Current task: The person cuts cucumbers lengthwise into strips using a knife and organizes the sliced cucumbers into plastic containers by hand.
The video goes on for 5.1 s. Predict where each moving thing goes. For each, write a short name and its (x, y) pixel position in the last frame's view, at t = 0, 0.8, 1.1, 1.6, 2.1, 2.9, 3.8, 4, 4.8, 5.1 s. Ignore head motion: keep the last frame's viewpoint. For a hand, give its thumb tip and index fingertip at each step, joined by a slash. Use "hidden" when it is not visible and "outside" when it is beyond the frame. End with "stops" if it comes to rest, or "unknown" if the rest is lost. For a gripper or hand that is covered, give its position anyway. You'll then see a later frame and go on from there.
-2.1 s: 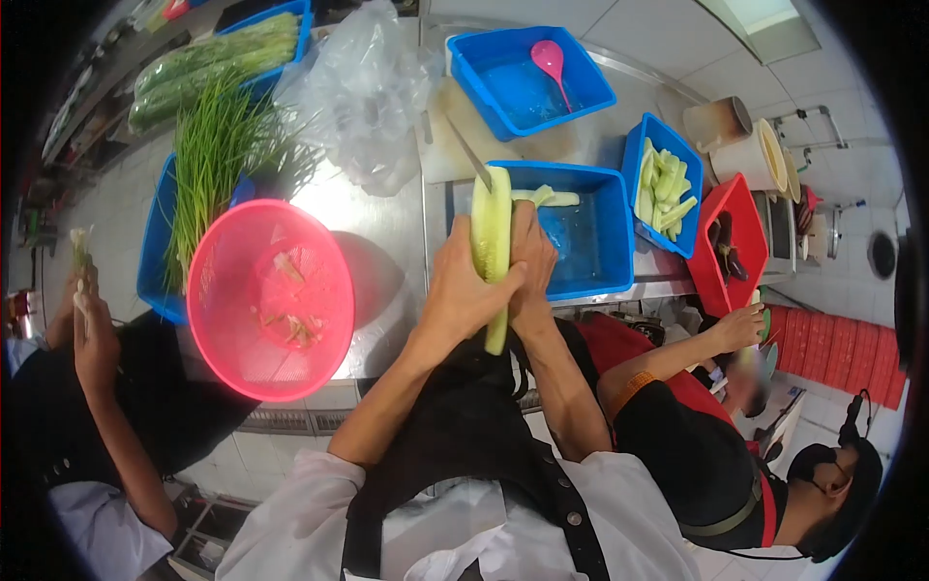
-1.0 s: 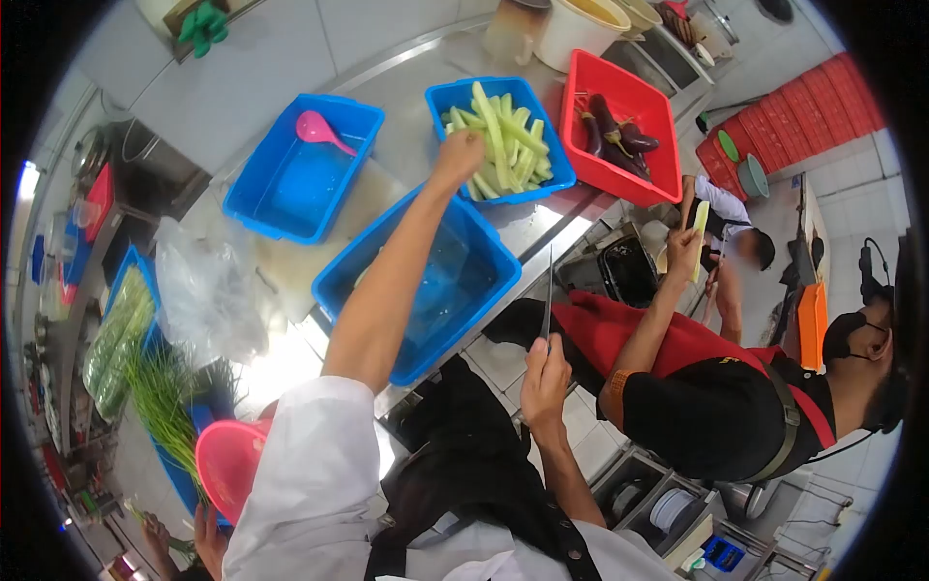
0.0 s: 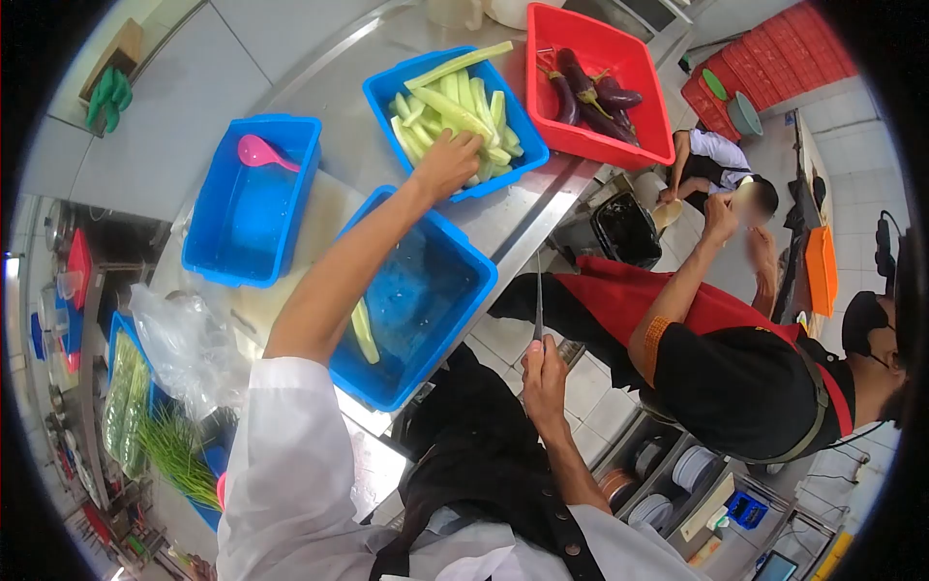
blue-handled knife: (539, 312) (554, 275) (543, 263) (544, 240) (557, 249) (436, 247) (349, 432) (349, 429) (348, 411) (349, 406)
pale peeled cucumber strip: (453, 112) (420, 115) (433, 112) hidden hidden hidden hidden hidden hidden hidden
peeled cucumber half: hidden hidden hidden (443, 117) (443, 120) (315, 230) (265, 403) (268, 405) (289, 408) (296, 412)
left hand: (463, 172)/(467, 162) (396, 87)/(395, 76) (449, 149)/(445, 129) (474, 171)/(475, 170) (465, 170)/(465, 165) (264, 217)/(331, 185) (222, 395)/(245, 387) (227, 398)/(247, 392) (249, 402)/(270, 394) (253, 407)/(279, 397)
right hand: (535, 341)/(533, 358) (547, 302)/(538, 319) (538, 289)/(530, 309) (541, 265)/(535, 285) (553, 272)/(544, 292) (421, 288)/(424, 299) (359, 458)/(362, 442) (359, 456)/(362, 439) (360, 440)/(354, 420) (365, 432)/(350, 417)

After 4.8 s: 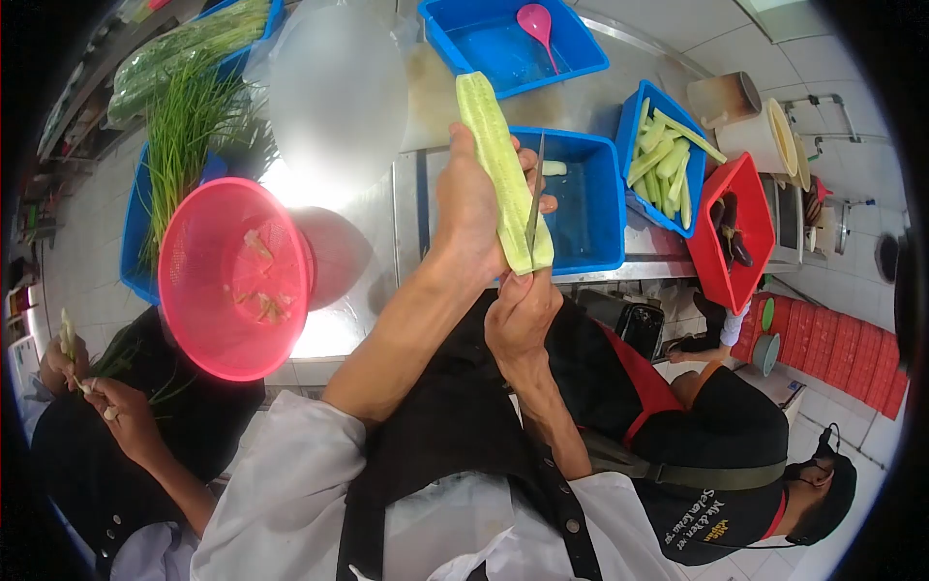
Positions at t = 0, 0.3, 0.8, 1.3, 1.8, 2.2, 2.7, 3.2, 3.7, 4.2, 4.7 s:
blue-handled knife: (531, 232) (525, 232) (538, 237) (521, 227) (527, 226) (523, 225) (519, 212) (500, 202) (497, 199) (488, 192) (567, 181)
peeled cucumber half: (504, 174) (503, 184) (508, 197) (507, 215) (516, 233) (521, 244) (524, 256) (515, 270) (515, 289) (504, 286) (527, 269)
left hand: (458, 129)/(515, 146) (456, 136)/(513, 158) (462, 120)/(525, 167) (448, 137)/(501, 155) (462, 139)/(525, 172) (459, 124)/(501, 127) (470, 139)/(509, 148) (468, 162)/(506, 175) (473, 180)/(517, 192) (471, 184)/(513, 193) (541, 297)/(534, 272)
right hand: (512, 264)/(517, 245) (505, 265)/(509, 240) (501, 279)/(500, 261) (488, 277)/(497, 245) (494, 283)/(507, 254) (486, 282)/(509, 246) (487, 270)/(522, 235) (487, 262)/(518, 225) (487, 262)/(512, 226) (489, 246)/(510, 219) (553, 201)/(568, 210)

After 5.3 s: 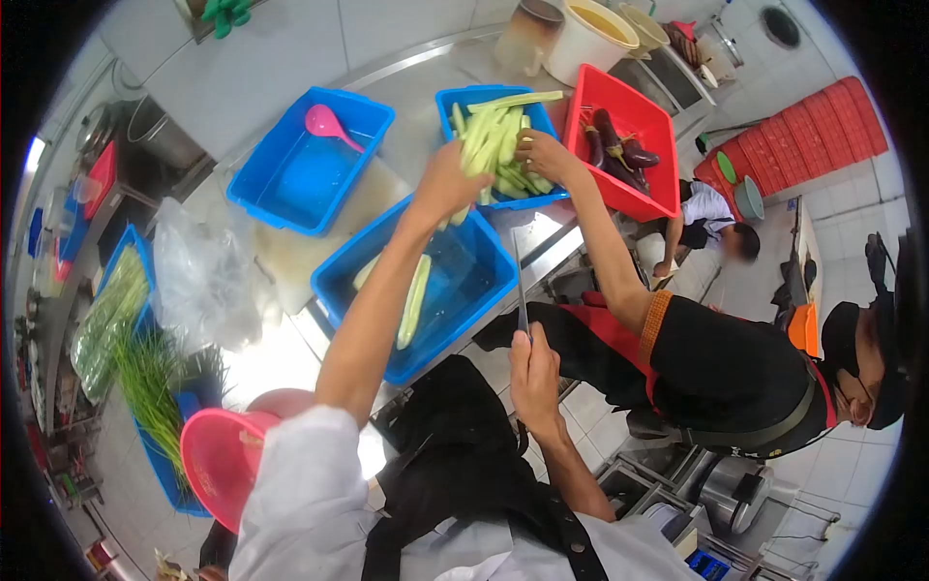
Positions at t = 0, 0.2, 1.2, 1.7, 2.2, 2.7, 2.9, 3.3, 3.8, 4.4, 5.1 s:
blue-handled knife: (523, 308) (542, 324) (562, 306) (582, 295) (588, 278) (587, 261) (592, 253) (553, 192) (417, 288) (391, 381) (385, 377)
peeled cucumber half: (473, 163) (499, 147) (453, 125) stops
wide peeled cucumber half: hidden hidden hidden hidden hidden (530, 139) (544, 136) (512, 196) (322, 314) (303, 343) (305, 348)
left hand: (492, 174)/(472, 160) (511, 154)/(494, 146) (520, 139)/(523, 135) (515, 150)/(514, 135) (513, 151)/(520, 146) (528, 180)/(540, 180) (546, 164)/(559, 161) (497, 268)/(518, 239) (266, 298)/(301, 262) (249, 335)/(280, 303) (256, 344)/(283, 317)
right hand: (522, 332)/(521, 347) (538, 349)/(538, 358) (561, 322)/(556, 336) (580, 311)/(572, 326) (587, 292)/(578, 311) (587, 274)/(576, 292) (587, 267)/(576, 284) (532, 208)/(519, 210) (405, 328)/(404, 322) (392, 411)/(392, 396) (385, 411)/(390, 393)

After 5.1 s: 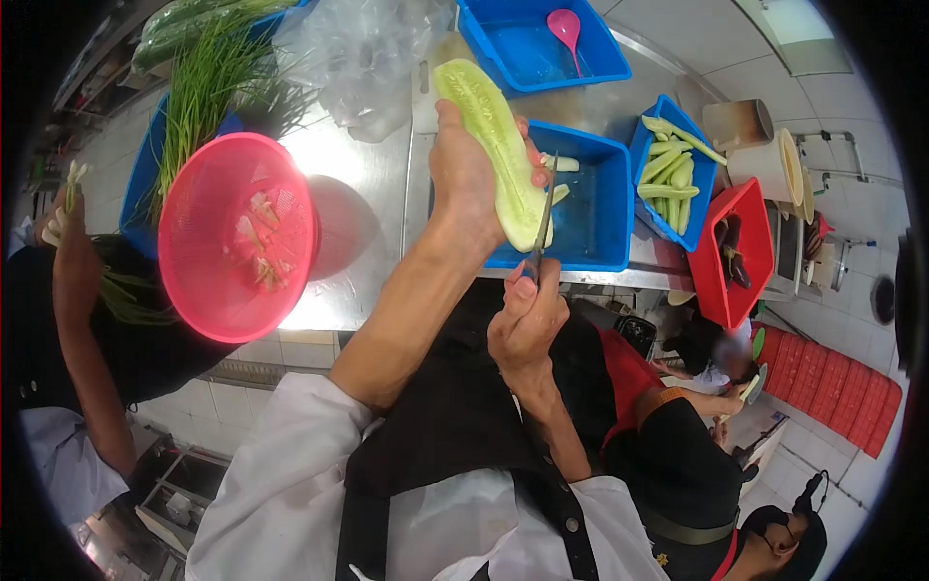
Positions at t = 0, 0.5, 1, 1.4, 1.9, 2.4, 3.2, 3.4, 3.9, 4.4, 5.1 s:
blue-handled knife: (539, 244) (549, 233) (555, 225) (535, 225) (526, 218) (528, 203) (527, 166) (528, 155) (644, 142) (725, 226) (703, 233)
wide peeled cucumber half: (496, 153) (514, 161) (539, 188) (522, 188) (516, 203) (528, 243) (529, 252) (532, 253) (600, 208) (673, 171) (660, 172)
left hand: (447, 106)/(511, 110) (450, 103)/(533, 134) (484, 119)/(555, 149) (452, 105)/(523, 107) (435, 99)/(491, 80) (471, 125)/(514, 123) (500, 132)/(537, 140) (514, 134)/(550, 144) (643, 214)/(625, 184) (711, 178)/(695, 174) (581, 189)/(576, 173)
right hand: (516, 273)/(517, 262) (524, 266)/(530, 248) (513, 281)/(525, 245) (512, 272)/(515, 245) (537, 254)/(535, 235) (592, 208)/(593, 196) (492, 245)/(502, 225) (505, 229)/(518, 210) (625, 186)/(646, 190) (716, 217)/(711, 229) (689, 199)/(692, 200)

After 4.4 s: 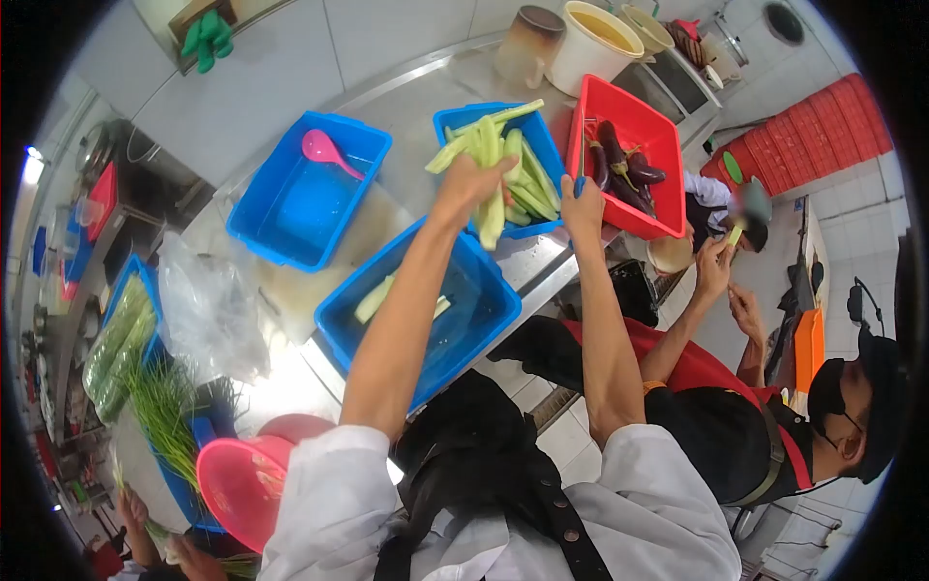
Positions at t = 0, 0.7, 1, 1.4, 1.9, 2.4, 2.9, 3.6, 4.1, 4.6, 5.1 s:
blue-handled knife: (581, 171) (573, 192) (570, 200) (566, 210) (586, 208) (561, 212) (536, 169) (552, 158) (453, 302) (371, 426) (368, 433)
peeled cucumber strip: hidden hidden hidden (536, 173) (548, 182) (517, 179) (519, 131) (520, 141) stops
wide peeled cucumber half: hidden hidden hidden hidden hidden hidden hidden (546, 186) (387, 325) (293, 389) (300, 399)
left hand: (513, 169)/(501, 176) (414, 310)/(403, 295) (384, 319)/(380, 307) (379, 321)/(377, 309) (423, 305)/(426, 299) (419, 290)/(436, 291) (358, 335)/(369, 330) (336, 375)/(335, 372) (326, 317)/(385, 280) (245, 383)/(268, 353) (253, 394)/(275, 365)
right hand: (564, 175)/(573, 187) (536, 174)/(541, 168) (538, 182)/(543, 180) (542, 183)/(550, 191) (560, 215)/(564, 221) (538, 223)/(538, 232) (533, 178)/(534, 171) (542, 191)/(561, 186) (423, 345)/(429, 331) (382, 452)/(383, 444) (377, 460)/(381, 447)

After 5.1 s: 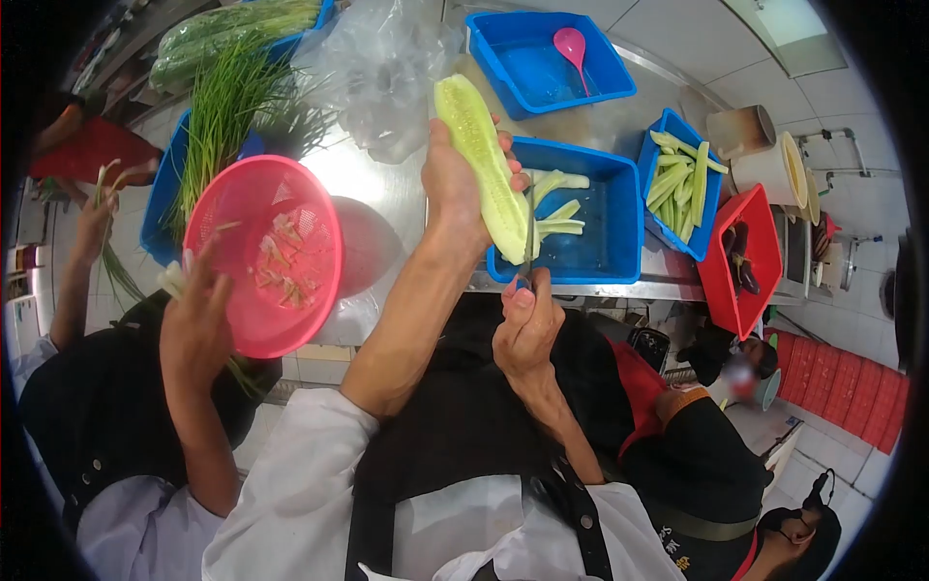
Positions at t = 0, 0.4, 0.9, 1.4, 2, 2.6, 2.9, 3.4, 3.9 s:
blue-handled knife: (527, 254) (527, 250) (522, 243) (525, 225) (526, 214) (531, 229) (533, 221) (537, 219) (527, 202)
wide peeled cucumber half: (486, 170) (484, 173) (478, 174) (495, 182) (506, 201) (514, 210) (528, 234) stops
left hand: (439, 124)/(502, 122) (438, 130)/(498, 127) (434, 132)/(486, 127) (443, 136)/(502, 136) (451, 149)/(514, 155) (452, 109)/(500, 105) (467, 130)/(512, 125) (465, 131)/(522, 141) (467, 134)/(514, 138)
right hand: (520, 284)/(514, 280) (515, 279)/(512, 273) (510, 270)/(511, 257) (504, 263)/(506, 247) (500, 259)/(504, 231) (512, 276)/(508, 263) (512, 279)/(516, 253) (502, 270)/(513, 264) (569, 203)/(579, 194)

